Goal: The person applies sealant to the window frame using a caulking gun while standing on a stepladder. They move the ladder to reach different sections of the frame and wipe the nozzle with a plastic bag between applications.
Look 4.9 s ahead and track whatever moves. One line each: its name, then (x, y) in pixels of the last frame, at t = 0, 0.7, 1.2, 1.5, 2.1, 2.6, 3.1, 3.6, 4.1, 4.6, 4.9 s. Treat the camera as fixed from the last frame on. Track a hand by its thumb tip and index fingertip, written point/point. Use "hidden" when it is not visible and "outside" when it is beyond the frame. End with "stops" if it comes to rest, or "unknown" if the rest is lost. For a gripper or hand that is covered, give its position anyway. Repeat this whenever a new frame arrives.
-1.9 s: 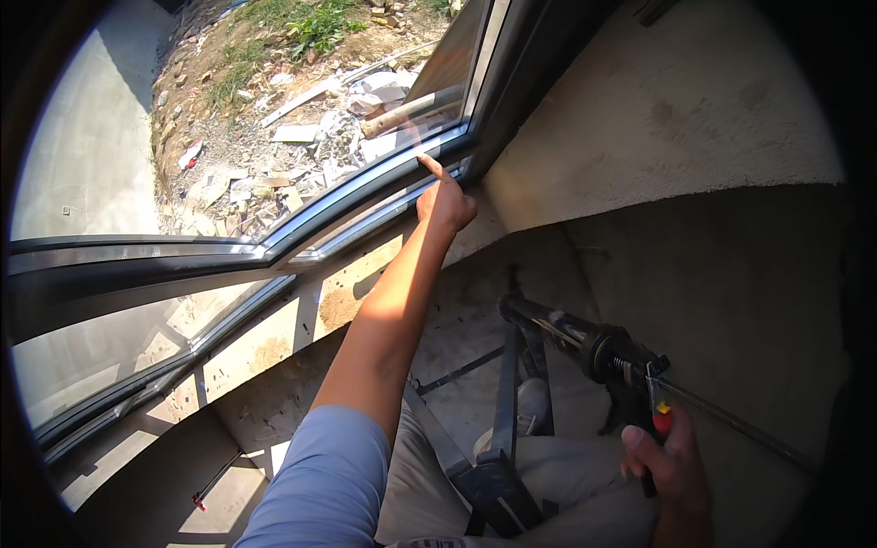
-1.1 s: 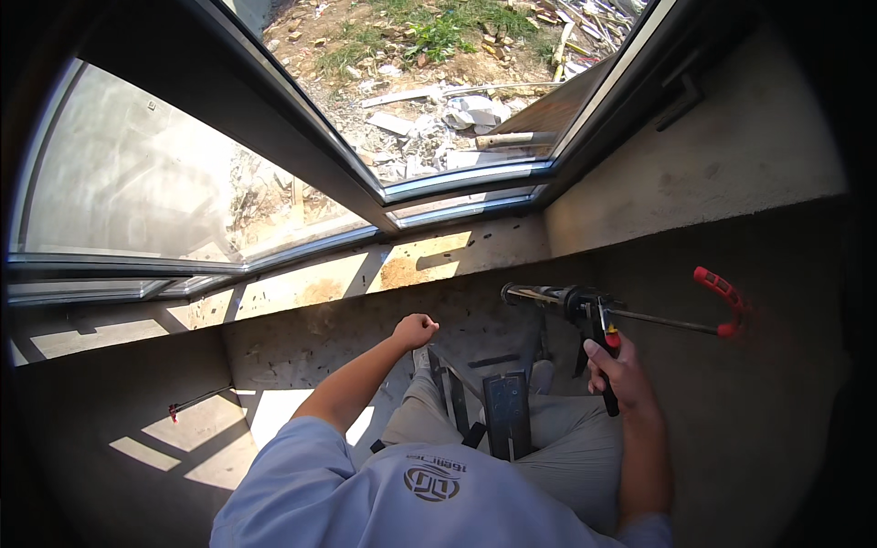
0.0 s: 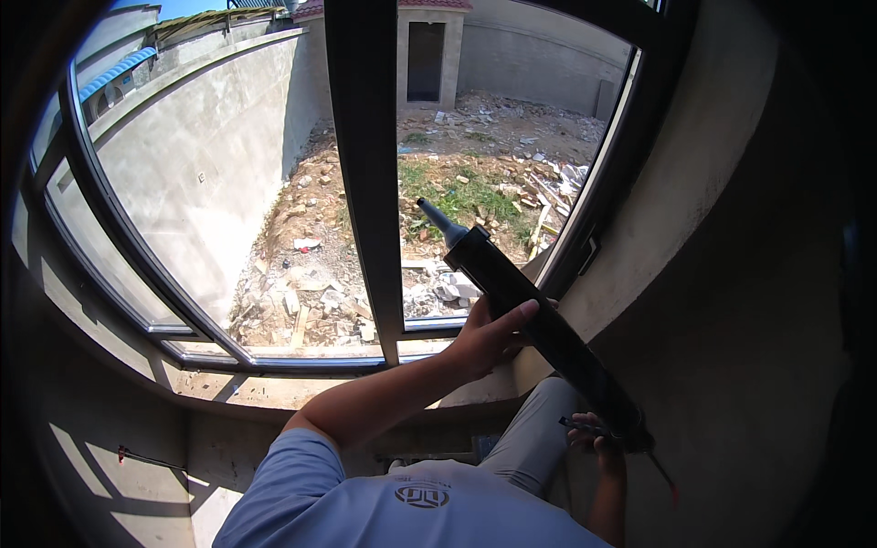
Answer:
black caulking gun with red hook: (559, 345) (605, 184) (613, 134) (609, 118) (624, 96) (632, 88) (627, 102) (605, 139) (588, 189) (572, 218) (568, 228)
left hand: (531, 305)/(537, 298) (535, 70)/(533, 100) (513, 26)/(515, 49) (507, 18)/(511, 40) (511, 9)/(519, 26) (511, 7)/(522, 22) (509, 29)/(522, 45) (505, 76)/(509, 91) (500, 131)/(503, 139) (493, 161)/(497, 172) (490, 170)/(494, 180)
right hand: (601, 441)/(586, 411) (650, 336)/(614, 299) (672, 258)/(621, 235) (674, 243)/(626, 225) (714, 217)/(651, 204) (729, 200)/(675, 211) (735, 208)/(682, 239) (711, 234)/(672, 278) (680, 271)/(649, 310) (660, 295)/(631, 333) (660, 308)/(609, 319)

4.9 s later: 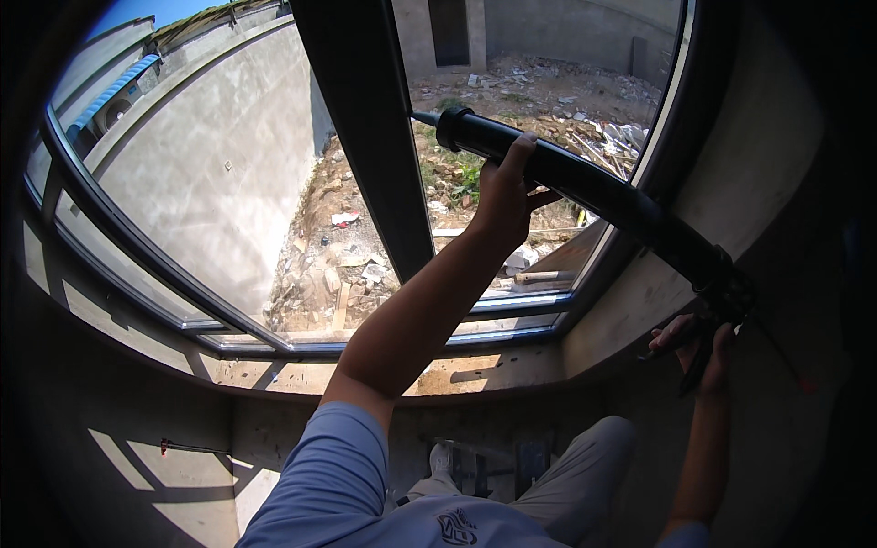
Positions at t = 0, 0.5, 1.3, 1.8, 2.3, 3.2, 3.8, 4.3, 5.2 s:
black caulking gun with red hook: (633, 214) (610, 252) (569, 313) (555, 337) (543, 356) (544, 360) (509, 362) (523, 363) (587, 353)
left hand: (530, 137)/(536, 149) (521, 189)/(528, 196) (503, 272)/(508, 276) (495, 302)/(505, 303) (491, 320)/(501, 320) (492, 322)/(492, 327) (470, 318)/(481, 323) (488, 318)/(500, 322) (547, 312)/(560, 317)
right hand: (734, 323)/(675, 329) (699, 336)/(653, 355) (628, 368)/(613, 376) (600, 385)/(593, 379) (580, 397)/(578, 400) (573, 401)/(576, 385) (542, 405)/(547, 375) (567, 402)/(566, 376) (614, 385)/(632, 370)

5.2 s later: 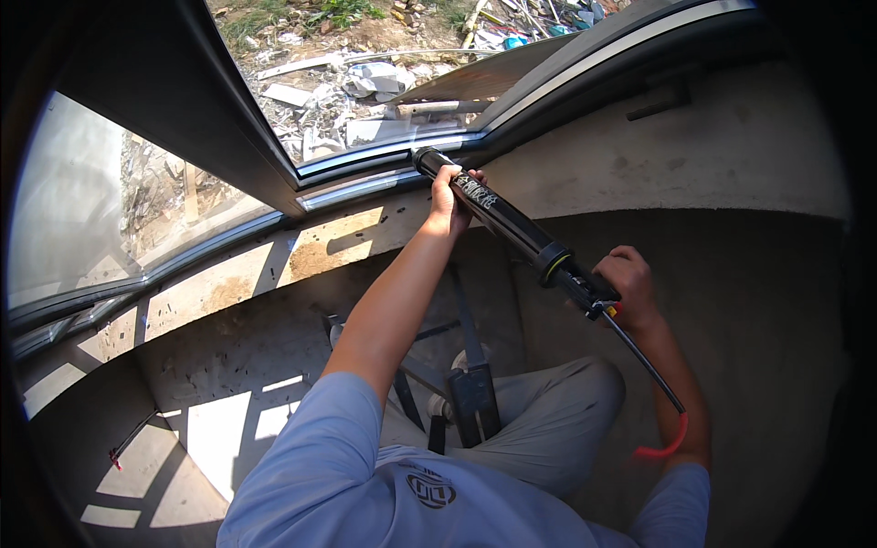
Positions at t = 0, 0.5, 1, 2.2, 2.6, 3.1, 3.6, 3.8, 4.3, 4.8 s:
black caulking gun with red hook: (526, 237) (554, 233) (550, 242) (516, 282) (363, 329) (258, 374) (248, 401) (252, 408) (254, 403) (245, 385)
left hand: (456, 166)/(473, 171) (491, 163)/(494, 169) (504, 166)/(500, 173) (479, 233)/(483, 237) (350, 291)/(358, 301) (269, 355)/(265, 358) (268, 399)/(256, 360) (273, 407)/(262, 366) (275, 406)/(262, 368) (264, 393)/(252, 356)
right hand: (575, 298)/(601, 281) (591, 299)/(610, 286) (600, 326)/(562, 318) (519, 359)/(502, 362) (431, 404)/(429, 376) (465, 386)/(500, 362) (461, 390)/(496, 364) (462, 392)/(497, 367) (452, 394)/(491, 368) (448, 390)/(486, 365)

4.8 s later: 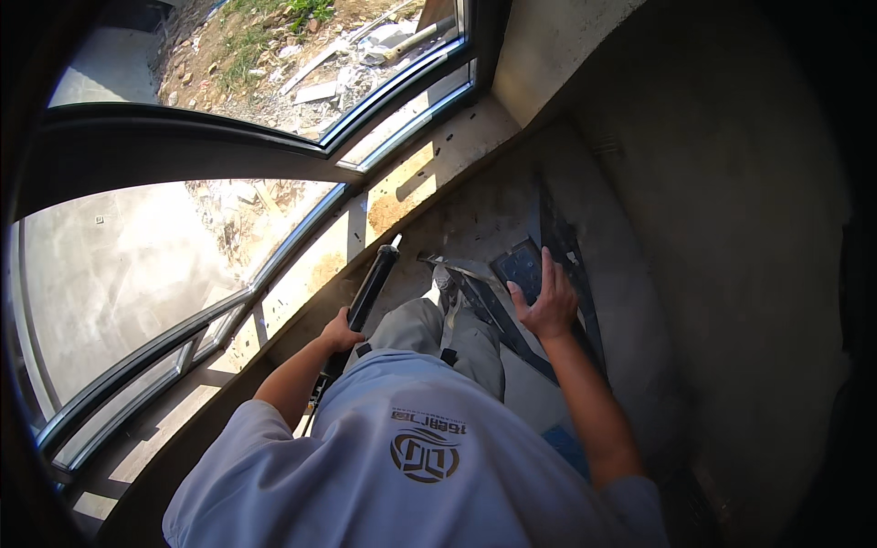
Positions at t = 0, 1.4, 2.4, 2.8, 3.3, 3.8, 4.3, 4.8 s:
black caulking gun with red hook: (345, 336) (244, 309) (212, 423) (300, 351) (454, 199) (492, 133) (323, 232) (91, 151)
left hand: (363, 338)/(348, 310) (261, 328)/(251, 315) (176, 421)/(154, 378) (260, 333)/(287, 296) (538, 447)/(481, 289) (532, 463)/(466, 368) unknown
right hand: (513, 283)/(546, 247) (529, 268)/(553, 243) (503, 277)/(550, 243) (513, 313)/(579, 315) (551, 268)/(579, 246) (524, 190)/(539, 154) (527, 280)/(570, 247) (473, 222)/(506, 102)

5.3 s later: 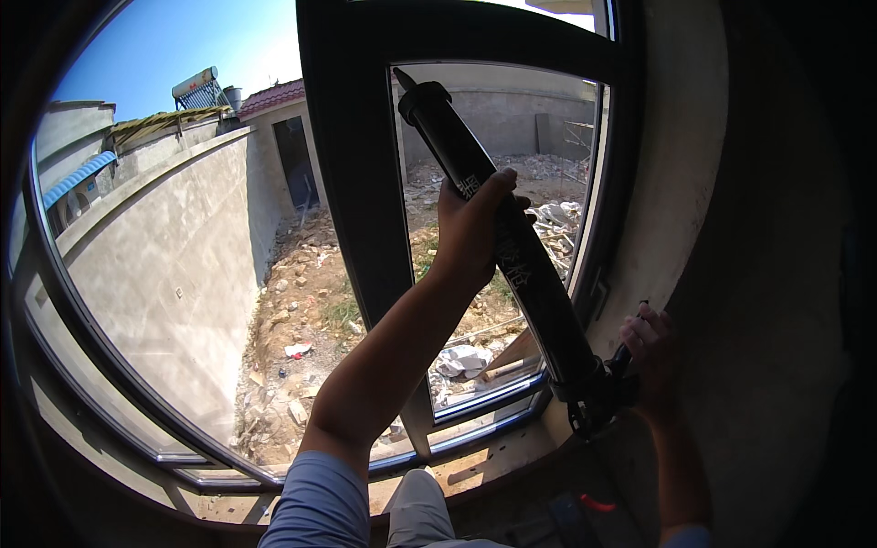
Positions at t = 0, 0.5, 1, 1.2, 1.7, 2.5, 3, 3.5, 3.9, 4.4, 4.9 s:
black caulking gun with red hook: (529, 274) (531, 264) (525, 268) (522, 270) (534, 269) (595, 269) (634, 269) (652, 260) (644, 261) (641, 259) (689, 247)
left hand: (512, 171)/(502, 176) (506, 158)/(496, 165) (500, 165)/(495, 173) (503, 169)/(497, 174) (532, 174)/(518, 177) (598, 184)/(588, 190) (636, 183)/(629, 188) (652, 185)/(629, 177) (640, 174)/(630, 177) (641, 161)/(625, 167) (658, 147)/(612, 133)
right hand: (609, 372)/(626, 329) (617, 357)/(636, 319) (604, 361)/(621, 328) (596, 364)/(617, 335) (594, 372)/(621, 353) (638, 360)/(651, 362) (659, 348)/(670, 352) (669, 342)/(680, 345) (633, 351)/(668, 323) (619, 378)/(658, 323) (657, 371)/(694, 331)

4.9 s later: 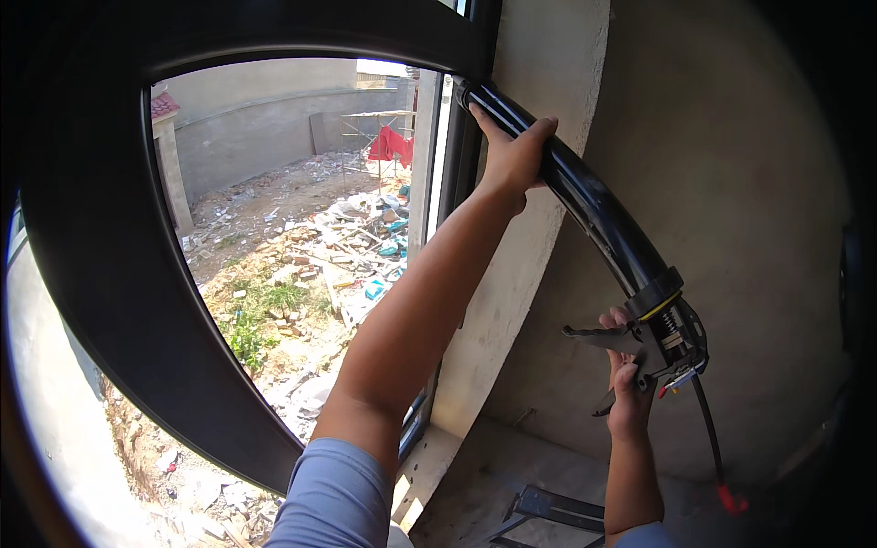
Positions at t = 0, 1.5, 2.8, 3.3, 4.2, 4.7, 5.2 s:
black caulking gun with red hook: (614, 233) (624, 226) (554, 308) (510, 320) (496, 356) (475, 412) (467, 447)
left hand: (551, 124)/(468, 112) (533, 125)/(460, 132) (497, 200)/(439, 200) (481, 240)/(426, 229) (473, 275)/(425, 262) (463, 339)/(424, 317) (460, 375)/(427, 355)
right hand: (633, 372)/(628, 310) (688, 411)/(641, 385) (582, 462)/(594, 450) (541, 456)/(555, 434) (557, 437)/(522, 432) (521, 490)/(505, 496) (482, 528)/(495, 533)

